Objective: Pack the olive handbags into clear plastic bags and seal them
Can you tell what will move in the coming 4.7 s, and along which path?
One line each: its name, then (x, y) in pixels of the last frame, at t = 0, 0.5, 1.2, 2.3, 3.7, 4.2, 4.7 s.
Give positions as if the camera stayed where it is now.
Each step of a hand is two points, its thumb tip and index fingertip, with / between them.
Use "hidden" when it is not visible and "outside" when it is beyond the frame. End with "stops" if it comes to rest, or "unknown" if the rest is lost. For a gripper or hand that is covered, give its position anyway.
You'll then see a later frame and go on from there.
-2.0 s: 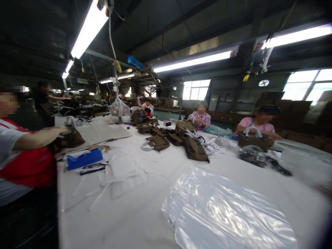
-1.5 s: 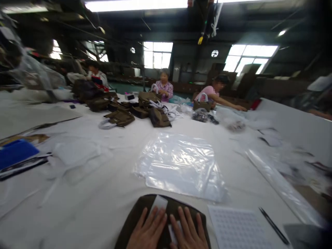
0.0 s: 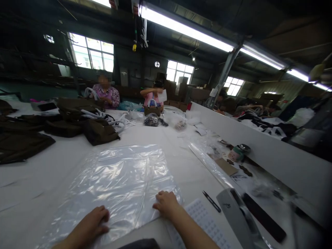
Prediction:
clear plastic bag: (122, 190) (122, 185) (125, 195) (115, 206) hidden hidden hidden
left hand: (105, 226)/(106, 223) (114, 202)/(113, 207) (83, 224)/(90, 226) outside unknown
right hand: (155, 203)/(158, 198) (131, 209)/(116, 196) (166, 215)/(159, 207) (154, 210)/(160, 216) unknown

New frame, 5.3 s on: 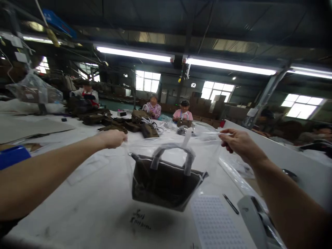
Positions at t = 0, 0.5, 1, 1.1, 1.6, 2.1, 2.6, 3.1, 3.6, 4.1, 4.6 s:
olive handbag with wrapped handles: (165, 183) (164, 199) (160, 194) (161, 193) (160, 193) (160, 192) (158, 194) (159, 178) (154, 179) stops
clear plastic bag: (167, 169) (168, 182) (163, 180) (162, 178) (160, 178) (161, 178) (161, 180) (163, 163) (158, 188) (149, 212) (151, 212)
left hand: (126, 135)/(127, 137) (133, 138)/(131, 140) (132, 144)/(131, 146) (134, 143)/(133, 145) (133, 142)/(133, 144) (130, 141)/(130, 142) (109, 151)/(117, 137) (137, 130)/(139, 133) (131, 188)/(131, 196) (111, 225)/(114, 231) (130, 198)/(138, 206)
right hand: (219, 137)/(219, 137) (225, 146)/(226, 146) (207, 156)/(208, 148) (185, 165)/(184, 157) (167, 164)/(168, 157) (179, 164)/(178, 154) (227, 172)/(222, 158) (206, 139)/(209, 142) (197, 195)/(198, 199) outside/(157, 243) outside

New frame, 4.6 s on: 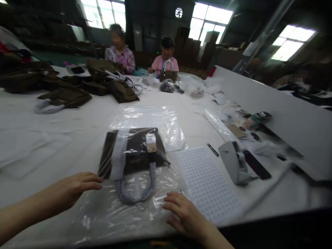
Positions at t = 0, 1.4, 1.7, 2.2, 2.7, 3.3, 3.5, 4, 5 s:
clear plastic bag: (132, 183) (177, 151) stops
white sheet of small labels: (206, 185) (204, 188) (205, 185) (204, 182) (206, 173) (206, 174) (205, 175) (204, 174) (202, 177)
left hand: (97, 182)/(111, 186) (198, 154)/(196, 149) (199, 152)/(199, 148) (200, 146)/(198, 147) (210, 141)/(208, 152) (207, 144)/(210, 154) (206, 145)/(210, 156) (202, 150)/(207, 153) (202, 152)/(205, 157)
right hand: (171, 221)/(164, 208) (213, 174)/(214, 168) (214, 173)/(214, 168) (213, 165)/(214, 160) (213, 158)/(212, 155) (211, 157)/(210, 154) (210, 157)/(209, 155) (209, 159)/(207, 157) (208, 161)/(208, 163)

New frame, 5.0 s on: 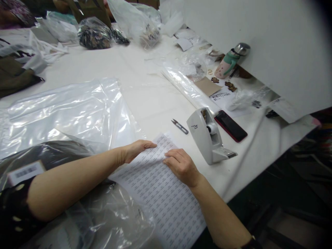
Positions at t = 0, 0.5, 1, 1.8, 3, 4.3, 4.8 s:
white sheet of small labels: (161, 190) (161, 191) (161, 192) (165, 195) (164, 198) (160, 195) (160, 194)
left hand: (157, 148)/(163, 154) (158, 149)/(163, 154) (156, 149)/(161, 155) (156, 164)/(164, 159) (157, 156)/(163, 159) (160, 156)/(161, 160) (158, 154)/(161, 154)
right hand: (166, 162)/(166, 164) (166, 161)/(164, 160) (166, 162)/(164, 164) (167, 168)/(165, 165) (167, 169)/(166, 169) (171, 165)/(168, 170) (164, 166)/(163, 157)

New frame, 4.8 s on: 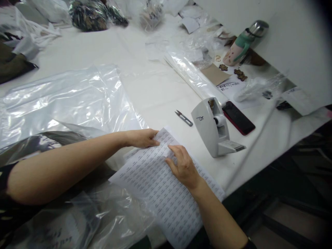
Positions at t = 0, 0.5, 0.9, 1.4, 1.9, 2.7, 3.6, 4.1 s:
clear plastic bag: (73, 194) (73, 194) (73, 194) (73, 194) (73, 194) (73, 194) (73, 194) (45, 226)
white sheet of small labels: (163, 185) (162, 185) (161, 185) (169, 192) stops
small white sticker: hidden hidden hidden (164, 148) (150, 162) hidden outside outside
left hand: (161, 146)/(164, 146) (157, 147)/(161, 138) (152, 150)/(159, 131) (157, 164)/(159, 147) (149, 170)/(148, 166) unknown
right hand: (167, 158)/(167, 149) (165, 150)/(164, 154) (164, 149)/(163, 152) (165, 147)/(165, 149) (154, 163)/(153, 166) unknown

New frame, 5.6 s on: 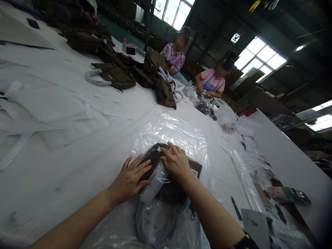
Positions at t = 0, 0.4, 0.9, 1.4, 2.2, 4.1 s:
olive handbag with wrapped handles: (167, 180) (167, 180) (167, 180) (167, 180) (167, 180) (181, 130)
clear plastic bag: (161, 197) (161, 198) (160, 198) (161, 199) (156, 199) (188, 131)
left hand: (147, 178)/(152, 165) (158, 163)/(163, 153) (158, 164)/(163, 153) (157, 166)/(161, 154) (103, 223)/(103, 229) unknown
right hand: (162, 157)/(162, 148) (167, 153)/(166, 148) (166, 150)/(164, 145) (168, 149)/(167, 142) (117, 217)/(120, 210) (318, 186)/(303, 183)

